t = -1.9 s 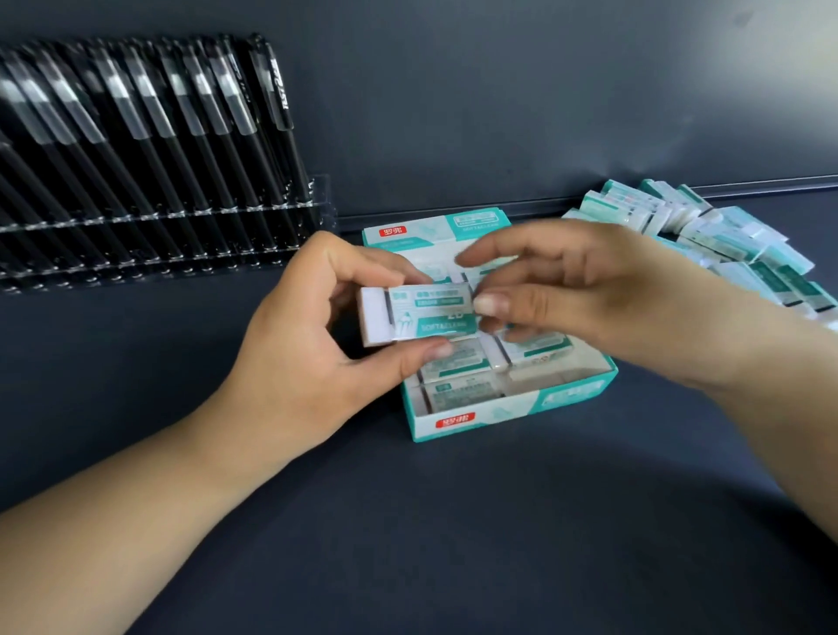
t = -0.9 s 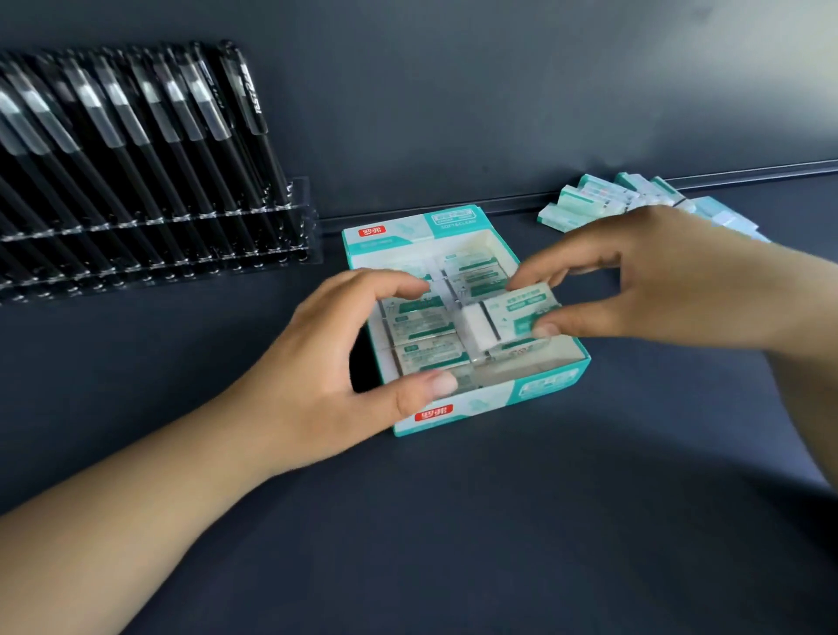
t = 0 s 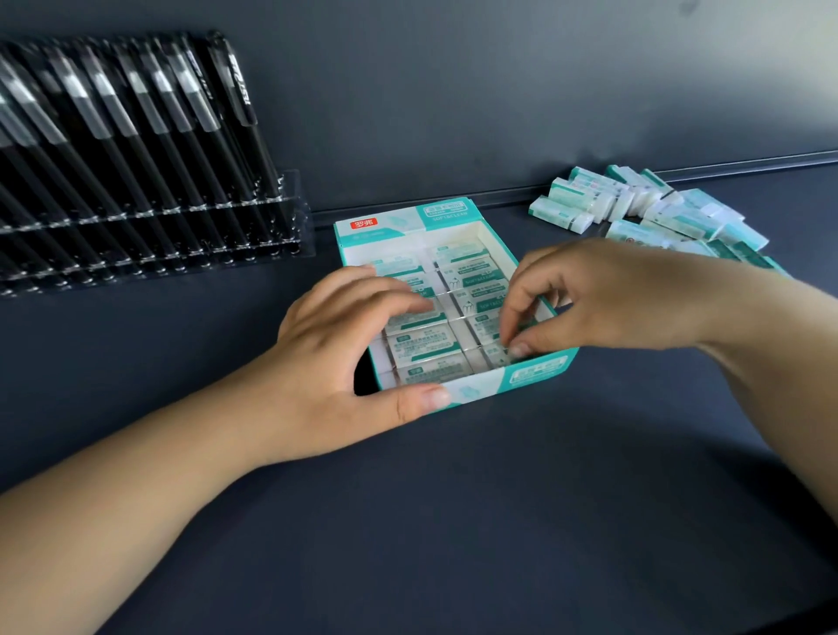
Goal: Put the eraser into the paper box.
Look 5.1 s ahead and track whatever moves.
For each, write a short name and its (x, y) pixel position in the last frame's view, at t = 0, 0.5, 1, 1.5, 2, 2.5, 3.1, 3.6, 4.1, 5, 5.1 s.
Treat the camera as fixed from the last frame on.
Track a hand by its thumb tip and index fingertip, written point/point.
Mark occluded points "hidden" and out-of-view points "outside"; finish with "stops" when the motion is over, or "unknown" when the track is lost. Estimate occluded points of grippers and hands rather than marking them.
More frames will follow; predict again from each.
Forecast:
white eraser in teal sleeve: hidden hidden (699, 267) (699, 267) (683, 265) (760, 288) (487, 231) (435, 194) (404, 258) (396, 256) (395, 256)
white eraser in teal sleeve: hidden hidden (684, 266) (650, 269) (689, 285) (807, 324) (467, 261) (306, 252) (306, 256) (354, 227) (367, 224)
left hand: (448, 388)/(450, 305) (442, 426)/(446, 314) (665, 258)/(639, 230) (678, 303)/(641, 234) (715, 308)/(687, 224) (748, 363)/(798, 179) (513, 358)/(489, 243) (314, 283)/(299, 239) (311, 294)/(295, 245) (377, 260)/(343, 222) (371, 254)/(352, 207)
right hand: (494, 354)/(495, 348) (486, 307)/(496, 324) (713, 212)/(707, 223) (705, 228)/(675, 217) (729, 205)/(705, 205) outside/(806, 240) (455, 298)/(465, 253) (436, 233)/(427, 206) (404, 269)/(397, 240) (370, 265)/(351, 228) (382, 248)/(362, 212)

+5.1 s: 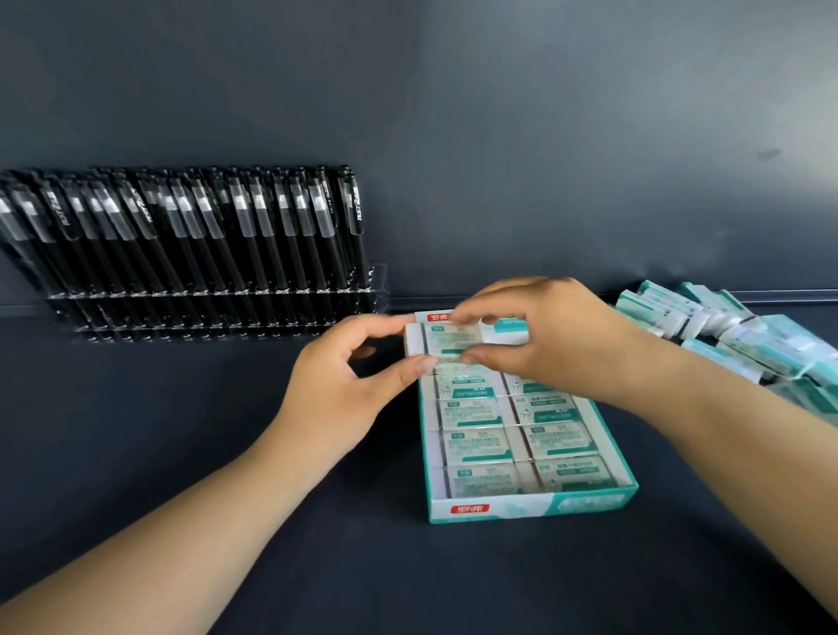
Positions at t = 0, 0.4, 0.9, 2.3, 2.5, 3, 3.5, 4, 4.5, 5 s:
white eraser in teal sleeve: (444, 339) (514, 339) (519, 345) (514, 351) stops
white eraser in teal sleeve: hidden hidden hidden (818, 417) (818, 417) (818, 418) (830, 434) (808, 442) (798, 300) (528, 340)
white eraser in teal sleeve: hidden hidden hidden (771, 431) (771, 431) (756, 422) (743, 419) (698, 376) (586, 303) (372, 304)
left hand: (443, 359)/(431, 314) (460, 374)/(455, 299) (441, 361)/(459, 331) (621, 324)/(638, 354) (711, 361)/(689, 360) (789, 462)/(730, 386) (738, 442)/(713, 405) (654, 392)/(700, 357) (539, 348)/(559, 275) (371, 321)/(362, 299)
right hand: (451, 349)/(438, 313) (521, 339)/(518, 325) (509, 346)/(504, 323) (772, 325)/(748, 322) (770, 349)/(752, 340) (798, 401)/(781, 379) (835, 471)/(801, 392) (784, 462)/(777, 426) (736, 326)/(784, 262) (504, 342)/(493, 308)

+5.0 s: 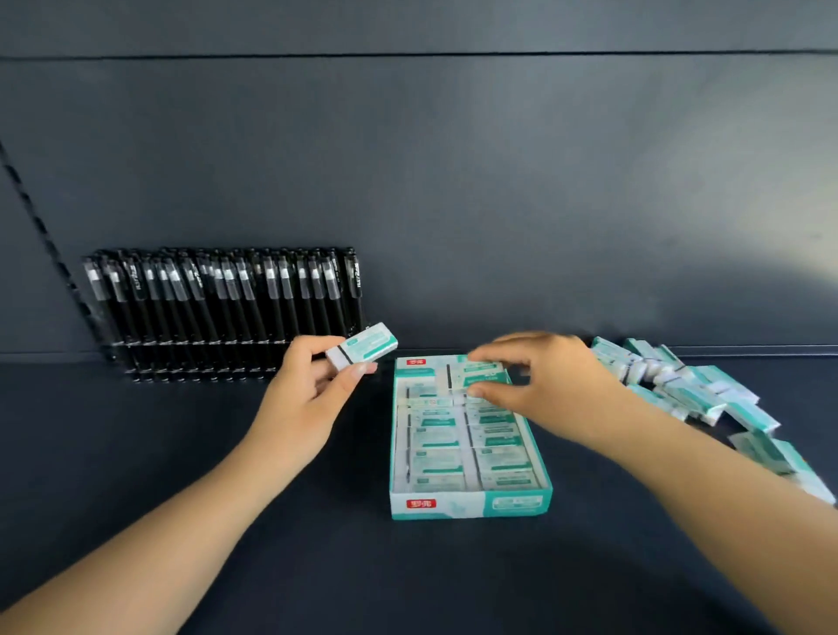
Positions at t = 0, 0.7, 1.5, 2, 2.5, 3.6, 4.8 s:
white eraser in teal sleeve: (478, 376) (429, 411) stops
white eraser in teal sleeve: (363, 347) (375, 374) (399, 380) (484, 389) (480, 405) hidden hidden
white eraser in teal sleeve: (653, 404) (653, 404) (653, 404) hidden hidden (644, 414) (669, 502)
left hand: (362, 362)/(356, 344) (367, 380)/(366, 381) (394, 395)/(399, 370) (416, 439)/(418, 371) (400, 435)/(429, 412) (567, 417)/(577, 415) (654, 514)/(685, 473)
right hand: (461, 377)/(455, 353) (435, 415)/(421, 396) (412, 390)/(404, 365) (485, 390)/(473, 372) (482, 394)/(490, 386) (634, 413)/(630, 398) (752, 529)/(707, 502)

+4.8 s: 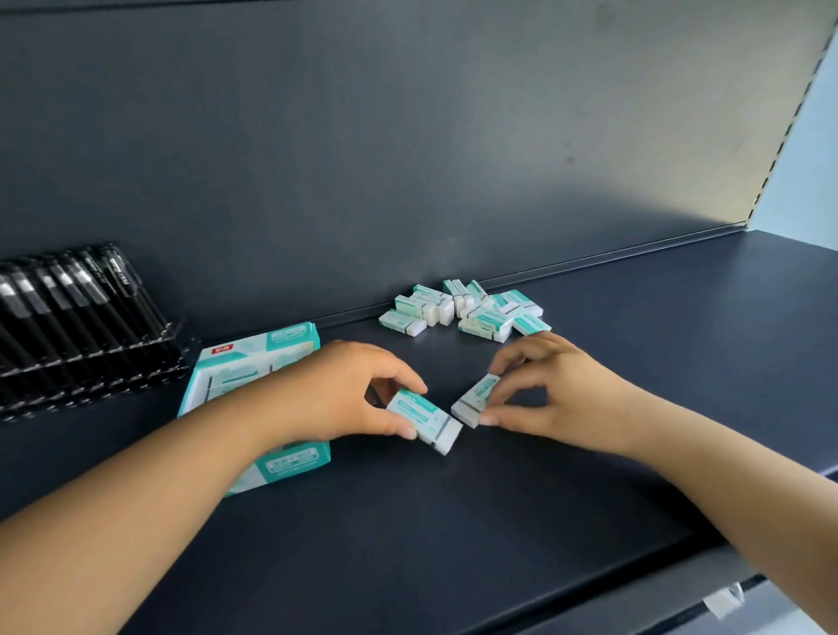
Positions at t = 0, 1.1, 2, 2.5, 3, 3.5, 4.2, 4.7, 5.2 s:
white eraser in teal sleeve: (479, 398) (556, 430) (333, 359) (226, 418) stops
white eraser in teal sleeve: (424, 419) (469, 413) (189, 357) (151, 377) (175, 383) (224, 402) (287, 395) stops
left hand: (423, 433)/(441, 390) (462, 416)/(466, 388) (213, 377)/(213, 352) (167, 394)/(174, 375) (183, 397)/(188, 361) (209, 414)/(202, 360) (198, 411)/(231, 378) (192, 408)/(230, 375) (361, 370)/(361, 388)
right hand: (472, 422)/(471, 409) (546, 410)/(553, 410) (353, 379)/(352, 358) (227, 412)/(253, 395) (221, 413)/(220, 364) (230, 410)/(258, 392) (280, 390)/(289, 375) (288, 391)/(299, 373) (495, 336)/(518, 334)

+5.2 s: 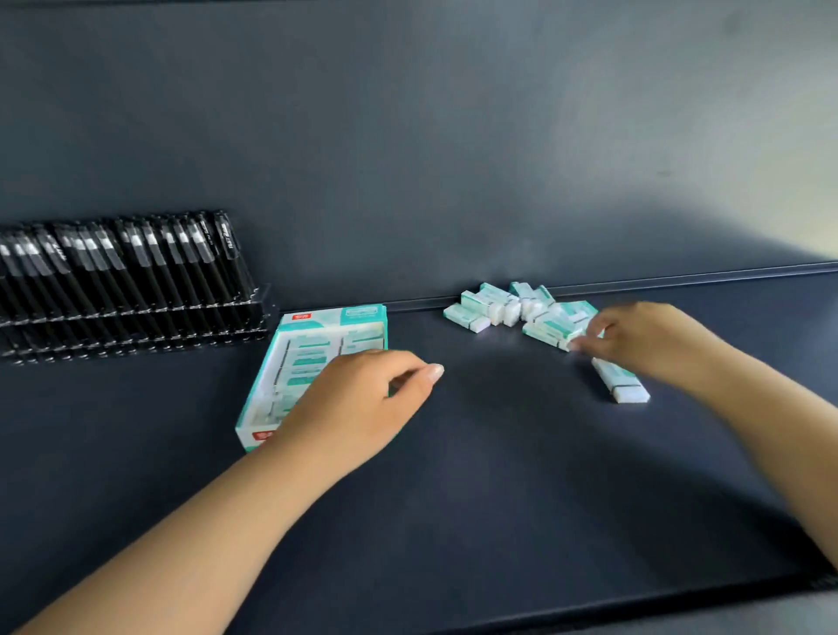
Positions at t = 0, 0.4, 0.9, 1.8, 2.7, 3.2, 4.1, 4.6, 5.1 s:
white eraser in teal sleeve: (621, 380) (622, 389) (593, 361) (501, 351) (375, 304) (227, 347) (255, 368) (277, 376) (353, 382)
white eraser in teal sleeve: (550, 336) (550, 336) (550, 334) (549, 329) (503, 291) (325, 375) (297, 396) stops
left hand: (435, 354)/(430, 371) (605, 376)/(584, 372) (601, 386)/(596, 346) (502, 357)/(500, 336) (384, 319)/(368, 296) (247, 363)/(230, 344) (265, 390)/(254, 347) (288, 401)/(269, 352) (214, 464)/(288, 384)
right hand: (563, 343)/(586, 344) (587, 368)/(594, 361) (574, 328)/(588, 357) (535, 339)/(540, 312) (512, 309)/(509, 269) (323, 376)/(316, 345) (300, 391)/(292, 363) (287, 392)/(301, 360) (358, 376)/(351, 350)

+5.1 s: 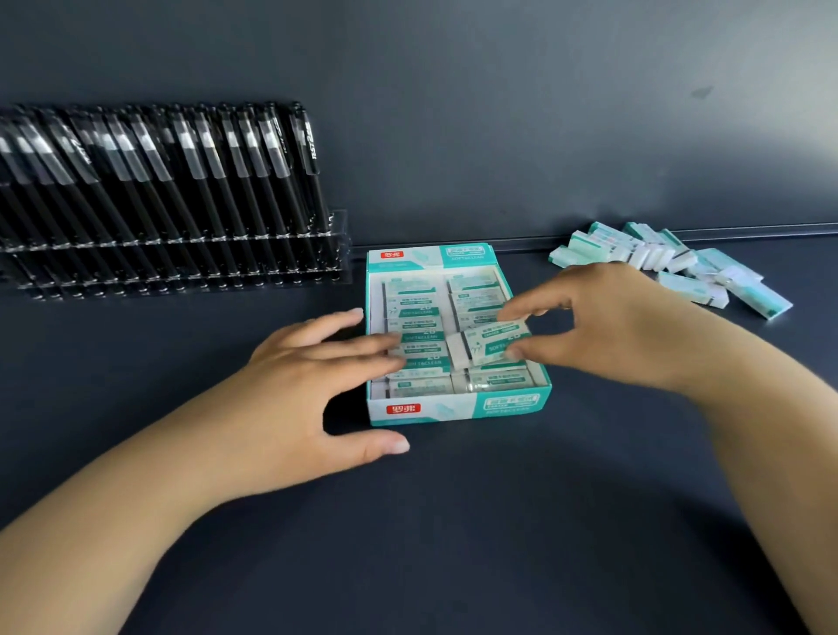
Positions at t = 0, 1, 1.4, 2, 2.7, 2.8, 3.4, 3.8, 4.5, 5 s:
white eraser in teal sleeve: (693, 289) (693, 289) (693, 289) (689, 290) (751, 326) (774, 315) (794, 218) (804, 230) (772, 257) (770, 273)
white eraser in teal sleeve: (761, 299) (761, 299) (761, 299) (761, 299) (761, 299) (761, 299) (761, 299) (745, 300) (775, 360) (768, 358)
left hand: (401, 470)/(424, 346) (395, 428)/(426, 328) (437, 371)/(439, 336) (715, 336)/(692, 333) (733, 311)/(749, 317) (769, 314)/(764, 319) (732, 277)/(740, 274) (792, 307)/(706, 254) outside/(714, 329) (810, 374)/(747, 354)
right hand: (500, 336)/(479, 302) (487, 357)/(480, 331) (505, 324)/(502, 318) (705, 303)/(696, 272) (768, 334)/(793, 273) (793, 317)/(800, 247) (812, 229)/(798, 176) (822, 237)/(807, 202) (784, 263)/(771, 237) (774, 285)/(783, 252)

